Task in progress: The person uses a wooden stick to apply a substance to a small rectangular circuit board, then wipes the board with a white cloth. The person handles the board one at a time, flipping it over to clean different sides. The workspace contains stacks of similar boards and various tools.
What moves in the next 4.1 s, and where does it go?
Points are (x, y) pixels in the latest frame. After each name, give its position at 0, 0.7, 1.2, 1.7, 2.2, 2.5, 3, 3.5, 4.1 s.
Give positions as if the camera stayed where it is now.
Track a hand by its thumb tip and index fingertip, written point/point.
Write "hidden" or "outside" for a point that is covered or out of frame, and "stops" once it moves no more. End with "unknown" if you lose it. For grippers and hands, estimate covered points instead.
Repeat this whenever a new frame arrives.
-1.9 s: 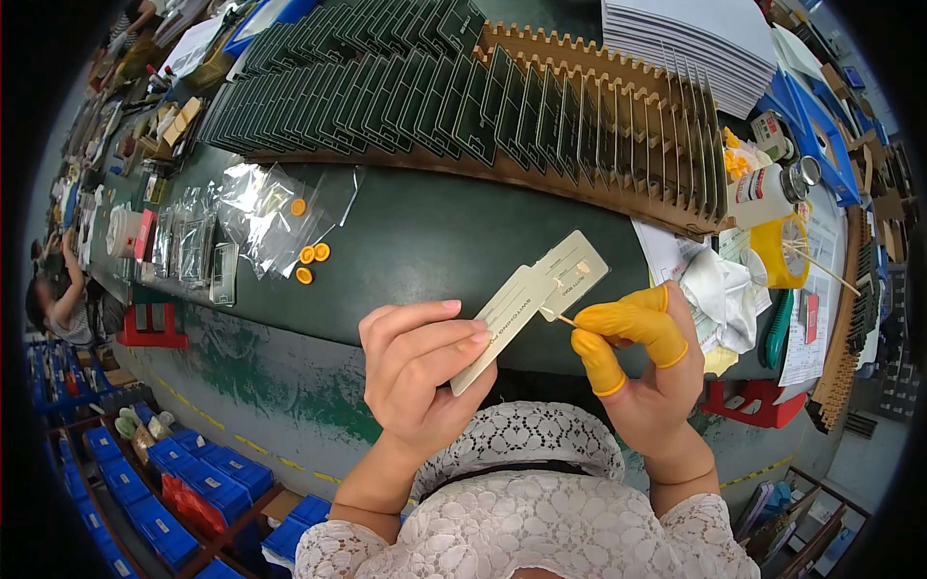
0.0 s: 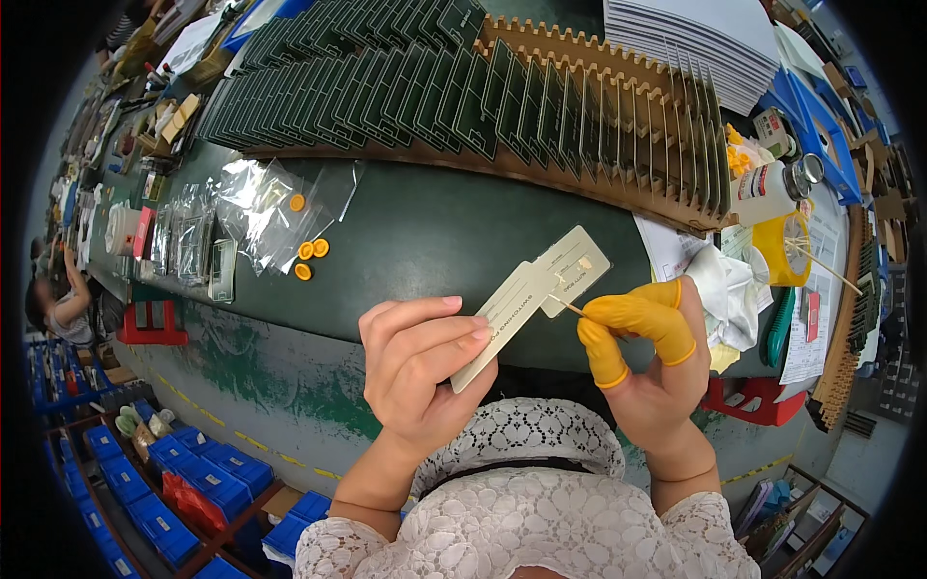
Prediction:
green soccer-pitch card with metallic back: (500, 324) (501, 325) (500, 324) (501, 324) (502, 324) (503, 324) (494, 304) (511, 324) (492, 321)
small wooden stick: (571, 307) (569, 310) (571, 304) (581, 295) (580, 290) (581, 290) (627, 266) (639, 263) (572, 283)
right hand: (578, 334)/(602, 306) (574, 337)/(598, 309) (577, 331)/(600, 303) (586, 327)/(610, 298) (587, 321)/(612, 295) (588, 321)/(612, 295) (628, 286)/(645, 274) (642, 286)/(661, 272) (591, 307)/(604, 291)

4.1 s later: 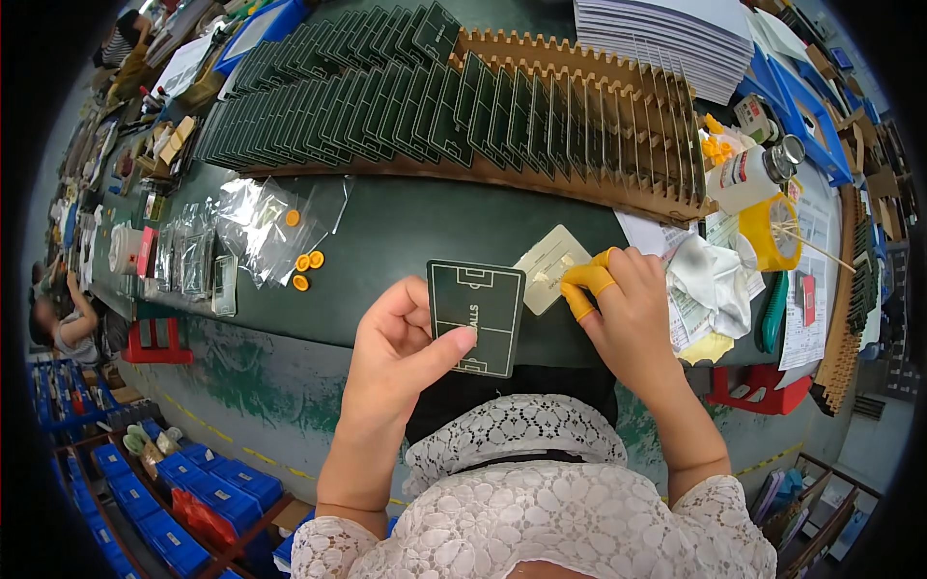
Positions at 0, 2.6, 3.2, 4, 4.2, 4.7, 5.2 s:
green soccer-pitch card with metallic back: (475, 318) hidden (488, 305) stops
small wooden stick: (558, 281) (540, 313) (546, 305) (543, 318) (532, 322) stops
right hand: (579, 304)/(589, 287) (551, 334)/(565, 308) (557, 329)/(574, 303) (552, 339)/(570, 314) (545, 344)/(562, 319) stops

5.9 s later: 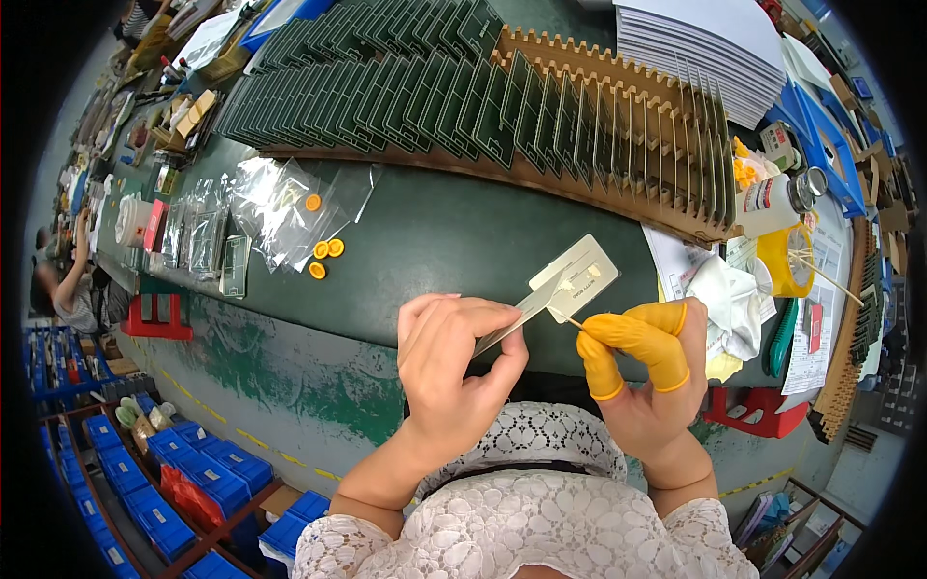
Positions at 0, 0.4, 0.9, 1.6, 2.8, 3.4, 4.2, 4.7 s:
green soccer-pitch card with metallic back: (521, 313) (521, 313) (518, 313) (522, 316) (506, 323) (516, 321) (513, 324) (523, 340)
small wooden stick: (575, 323) (575, 322) (588, 320) (540, 359) (594, 326) (583, 356) (588, 337) (608, 330)
left hand: (506, 325)/(510, 317) (504, 323)/(510, 318) (509, 324)/(506, 318) (515, 331)/(504, 323) (504, 325)/(483, 325) (509, 326)/(493, 330) (523, 336)/(495, 314) (529, 343)/(509, 320)
right hand: (581, 344)/(602, 320) (580, 343)/(599, 320) (587, 346)/(611, 323) (548, 382)/(562, 361) (594, 357)/(618, 324) (583, 373)/(606, 343) (590, 357)/(608, 329) (603, 351)/(621, 326)

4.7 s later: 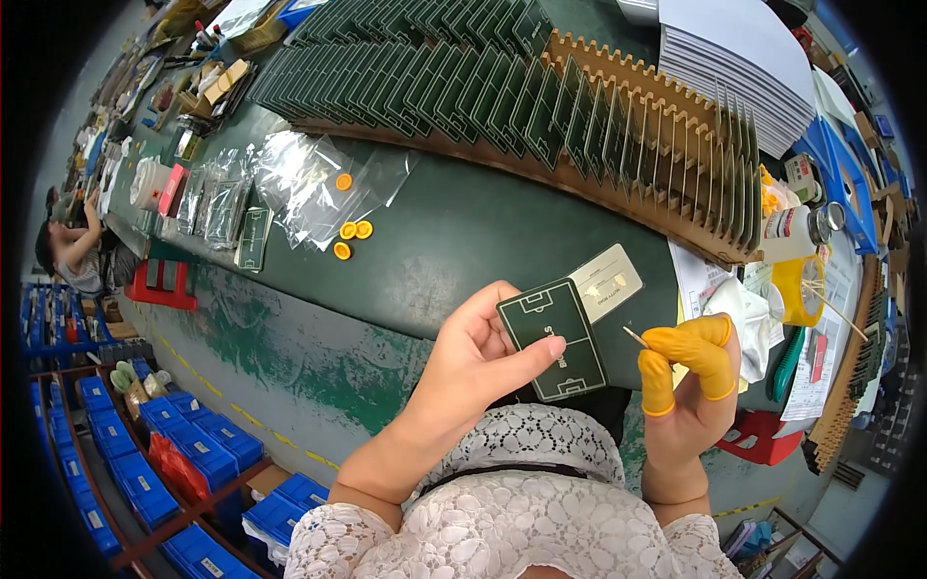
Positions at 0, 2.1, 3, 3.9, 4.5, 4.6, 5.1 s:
small wooden stick: (636, 337) (578, 359) hidden (580, 352) (580, 351) (582, 351) (583, 366)
right hand: (628, 358)/(649, 335) (585, 380)/(606, 353) unknown

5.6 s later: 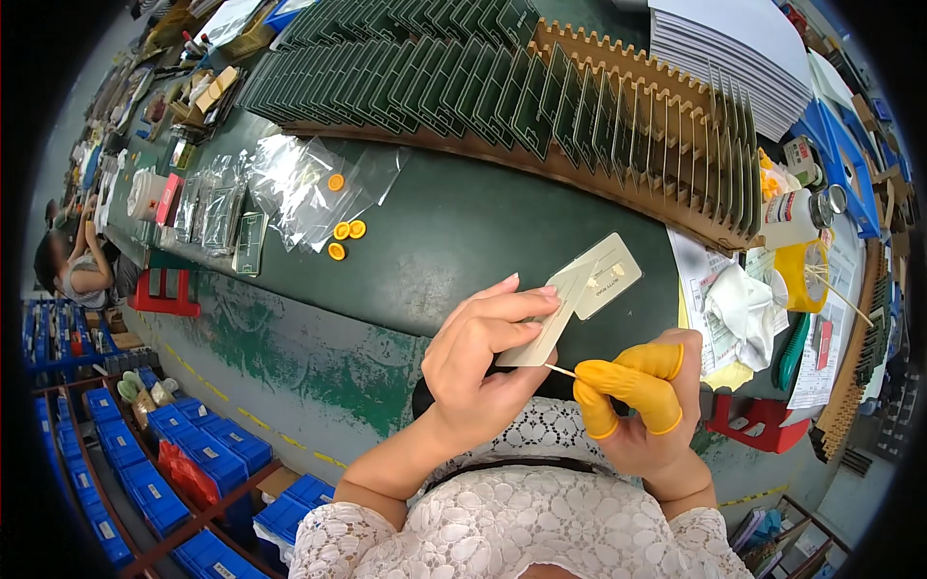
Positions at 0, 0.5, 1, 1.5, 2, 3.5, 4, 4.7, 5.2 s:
green soccer-pitch card with metallic back: (543, 317) (543, 319) (539, 321) (539, 322) (538, 322) (433, 295) (430, 301) (447, 296) (444, 300)
small wooden stick: (562, 371) (559, 372) (550, 383) (551, 382) (551, 379) (616, 301) stops
white wiping cloth: (744, 314) (744, 314) (744, 314) (744, 314) (744, 314) (744, 314) (741, 297) (744, 319) (750, 345)
left hand: (552, 335)/(533, 329) (550, 335)/(531, 332) (549, 337)/(526, 335) (549, 335)/(524, 337) (549, 337)/(520, 340) (435, 299)/(405, 256) (432, 303)/(397, 249) (449, 295)/(415, 241) (444, 300)/(412, 244)
right hand: (571, 398)/(582, 372) (569, 396)/(579, 371) (560, 407)/(572, 379) (562, 405)/(574, 376) (563, 400)/(579, 370) (685, 324)/(706, 306) (751, 309)/(765, 303) (736, 357)/(752, 350) (793, 354)/(783, 344)

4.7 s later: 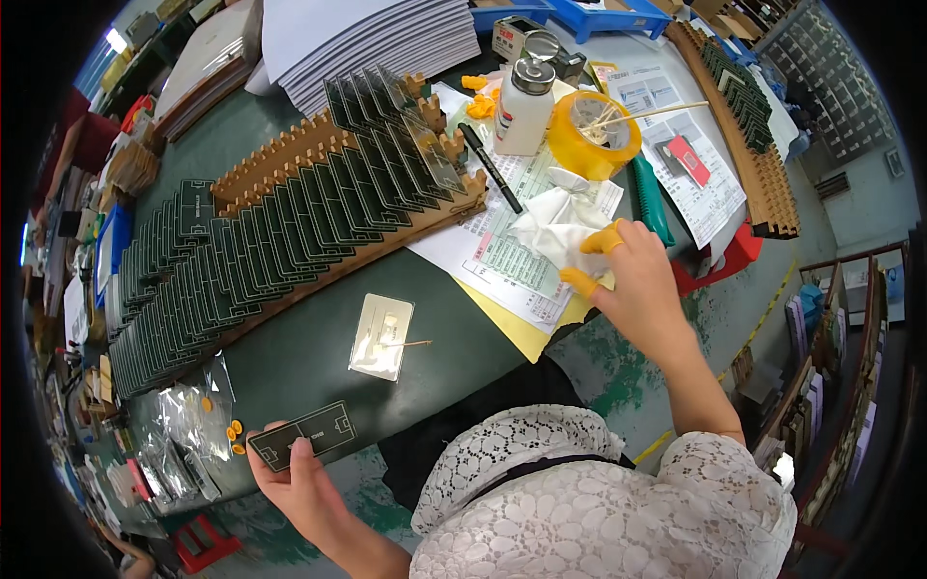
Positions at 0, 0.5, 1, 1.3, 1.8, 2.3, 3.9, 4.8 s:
green soccer-pitch card with metallic back: (301, 436) (305, 438) (311, 433) (318, 427) (349, 429) (361, 425) (367, 432) (354, 423)
white wiping cloth: (565, 232) (570, 262) (570, 270) (582, 254) (577, 60) (554, 69) (373, 346) (390, 298)
left hand: (295, 438)/(259, 416) (299, 441)/(262, 417) (305, 437)/(266, 413) (314, 430)/(278, 405) (344, 429)/(322, 422) (361, 423)/(347, 395) (374, 430)/(358, 413) (353, 423)/(335, 389)
right hand: (588, 270)/(596, 250) (622, 227)/(607, 226) (596, 259)/(600, 252) (612, 254)/(599, 238) (593, 85)/(571, 61) (587, 79)/(567, 60) (401, 393)/(388, 392) (419, 322)/(388, 318)

